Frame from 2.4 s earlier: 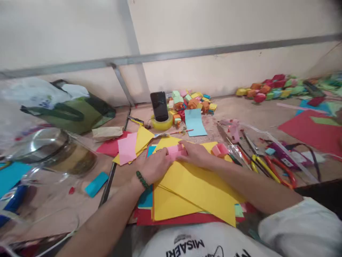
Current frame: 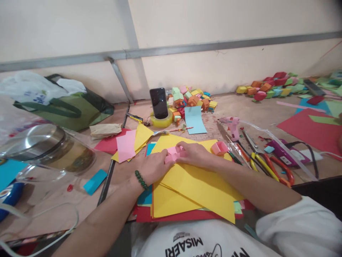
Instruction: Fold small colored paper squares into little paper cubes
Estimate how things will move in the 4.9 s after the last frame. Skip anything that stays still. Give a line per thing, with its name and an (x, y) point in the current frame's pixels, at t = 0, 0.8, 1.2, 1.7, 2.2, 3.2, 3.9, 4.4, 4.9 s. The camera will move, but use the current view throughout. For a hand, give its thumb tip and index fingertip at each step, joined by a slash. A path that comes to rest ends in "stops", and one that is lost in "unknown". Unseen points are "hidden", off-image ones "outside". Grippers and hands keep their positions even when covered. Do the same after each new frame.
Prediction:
creased pink origami paper: (174, 154) (178, 157) (176, 154) (171, 151) (173, 155) (172, 150) (175, 150) (176, 153) (182, 158)
right hand: (178, 159)/(177, 148) (183, 153)/(179, 141) (184, 151)/(179, 147) (186, 159)/(176, 162) (176, 159)/(174, 150) (181, 141)/(182, 145) (180, 146)/(183, 136) (180, 146)/(183, 136) (187, 141)/(184, 137)

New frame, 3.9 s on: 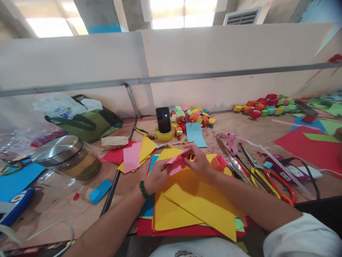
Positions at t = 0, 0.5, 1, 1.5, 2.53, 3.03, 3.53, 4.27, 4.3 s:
creased pink origami paper: (177, 162) (178, 164) (184, 169) (184, 172) (179, 171) (177, 166) (174, 164) (177, 171) (177, 171)
left hand: (178, 160)/(180, 167) (178, 162)/(179, 170) (179, 167)/(177, 174) (174, 165)/(171, 163) (171, 160)/(173, 162) (153, 144)/(155, 142) (173, 164)/(172, 170) unknown
right hand: (182, 158)/(184, 149) (182, 158)/(184, 149) (188, 154)/(186, 150) (183, 165)/(178, 157) (179, 167)/(176, 155) (179, 166)/(177, 156) (179, 158)/(181, 150) (184, 161)/(184, 162) (184, 161)/(183, 162)

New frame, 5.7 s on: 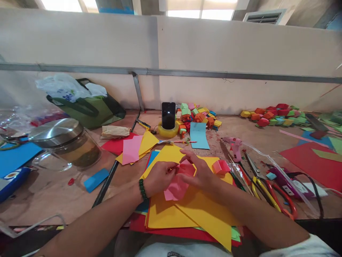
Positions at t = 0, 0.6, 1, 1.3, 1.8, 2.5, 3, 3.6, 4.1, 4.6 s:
creased pink origami paper: (178, 181) (182, 185) (186, 186) (186, 191) (180, 168) (180, 169) (181, 173) (181, 178) stops
left hand: (176, 170)/(179, 176) (174, 172)/(176, 173) (176, 177)/(175, 180) (175, 180)/(176, 181) (172, 164)/(175, 161) (174, 160)/(176, 164) (174, 162)/(174, 167) (173, 165)/(174, 171) (174, 166)/(181, 167) (172, 166)/(182, 164)
right hand: (181, 170)/(179, 152) (181, 168)/(178, 153) (179, 172)/(175, 158) (180, 170)/(179, 156) (182, 162)/(182, 161) (181, 163)/(181, 159) (183, 163)/(181, 163) (180, 166)/(177, 167) (184, 165)/(185, 167) (182, 164)/(181, 165)

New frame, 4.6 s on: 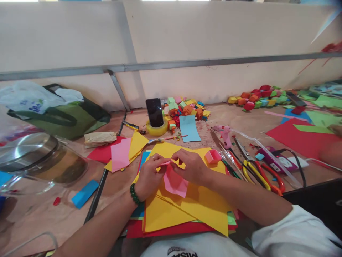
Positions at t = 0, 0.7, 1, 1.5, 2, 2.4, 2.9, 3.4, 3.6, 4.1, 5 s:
creased pink origami paper: (175, 178) (175, 182) (174, 181) (175, 183) (175, 185) (174, 183) (173, 178) (173, 159) (170, 158) (174, 165) (171, 164)
left hand: (164, 166)/(173, 162) (166, 169)/(170, 176) (165, 168)/(168, 176) (165, 170)/(175, 170) (169, 172)/(174, 173) (169, 166)/(167, 150) (166, 154)/(178, 152) (180, 180)/(179, 156) (176, 166)/(174, 158) (163, 165)/(169, 167) (162, 164)/(167, 153)
right hand: (173, 162)/(172, 163) (172, 166)/(171, 168) (173, 160)/(173, 155) (174, 163)/(173, 168) (171, 169)/(173, 168) (174, 165)/(170, 166) (178, 163)/(171, 159) (179, 155)/(180, 153) (173, 157)/(178, 156) (176, 159)/(173, 156) (176, 167)/(169, 168)

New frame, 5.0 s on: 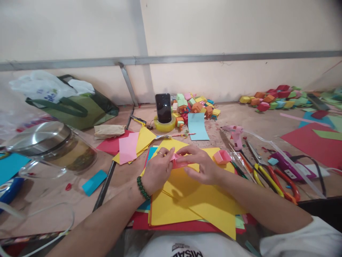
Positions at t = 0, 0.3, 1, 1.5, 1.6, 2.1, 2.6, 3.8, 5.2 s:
creased pink origami paper: (179, 161) (179, 159) (176, 164) (182, 167) (184, 167) (182, 168) (183, 167) (178, 156) (177, 159)
left hand: (169, 159)/(175, 149) (169, 161)/(176, 149) (176, 166)/(182, 159) (180, 166)/(182, 160) (179, 167)/(183, 160) (179, 170)/(184, 157) (176, 166)/(181, 161) (171, 160)/(175, 161) (172, 158)/(177, 162)
right hand: (184, 164)/(178, 164) (181, 157)/(182, 156) (182, 160)/(179, 163) (183, 159)/(176, 152) (184, 162)/(176, 150) (184, 160)/(175, 147) (183, 159)/(175, 145) (176, 165)/(176, 169) (181, 156)/(181, 155)

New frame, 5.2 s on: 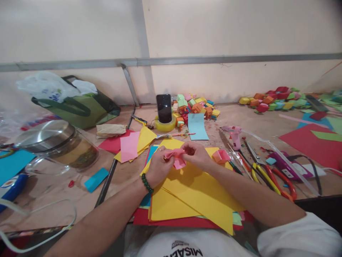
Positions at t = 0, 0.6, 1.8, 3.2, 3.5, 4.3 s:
left hand: (172, 156)/(176, 161) (170, 154)/(171, 162) (173, 159)/(174, 167) (172, 157)/(178, 160) (171, 159)/(179, 162) (177, 160)/(180, 158)
right hand: (181, 155)/(181, 153) (181, 165)/(178, 163) (183, 151)/(181, 153) (186, 157)/(183, 158) (184, 156)/(180, 159) (180, 157)/(181, 154)

